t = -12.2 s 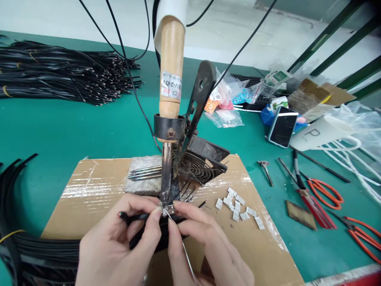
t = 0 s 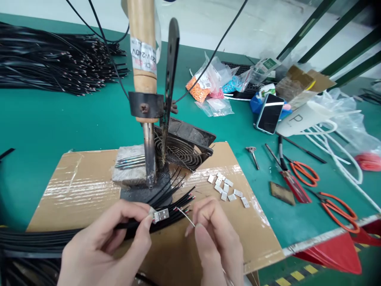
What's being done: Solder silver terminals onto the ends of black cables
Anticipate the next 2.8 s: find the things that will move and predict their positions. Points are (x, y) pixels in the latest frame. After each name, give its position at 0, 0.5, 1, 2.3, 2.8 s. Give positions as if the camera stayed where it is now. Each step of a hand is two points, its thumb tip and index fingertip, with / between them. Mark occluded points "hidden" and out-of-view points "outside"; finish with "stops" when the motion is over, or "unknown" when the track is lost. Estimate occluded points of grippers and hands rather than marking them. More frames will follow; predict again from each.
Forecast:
thin silver solder wire: (192, 223) (186, 233) (184, 226) (183, 226) (181, 227)
bunch of black cables: hidden (48, 236) (45, 234) (39, 236) (37, 239)
right hand: (200, 214)/(200, 242) (171, 213)/(173, 226) (173, 203)/(170, 217) (169, 205)/(168, 218) (168, 203)/(167, 217)

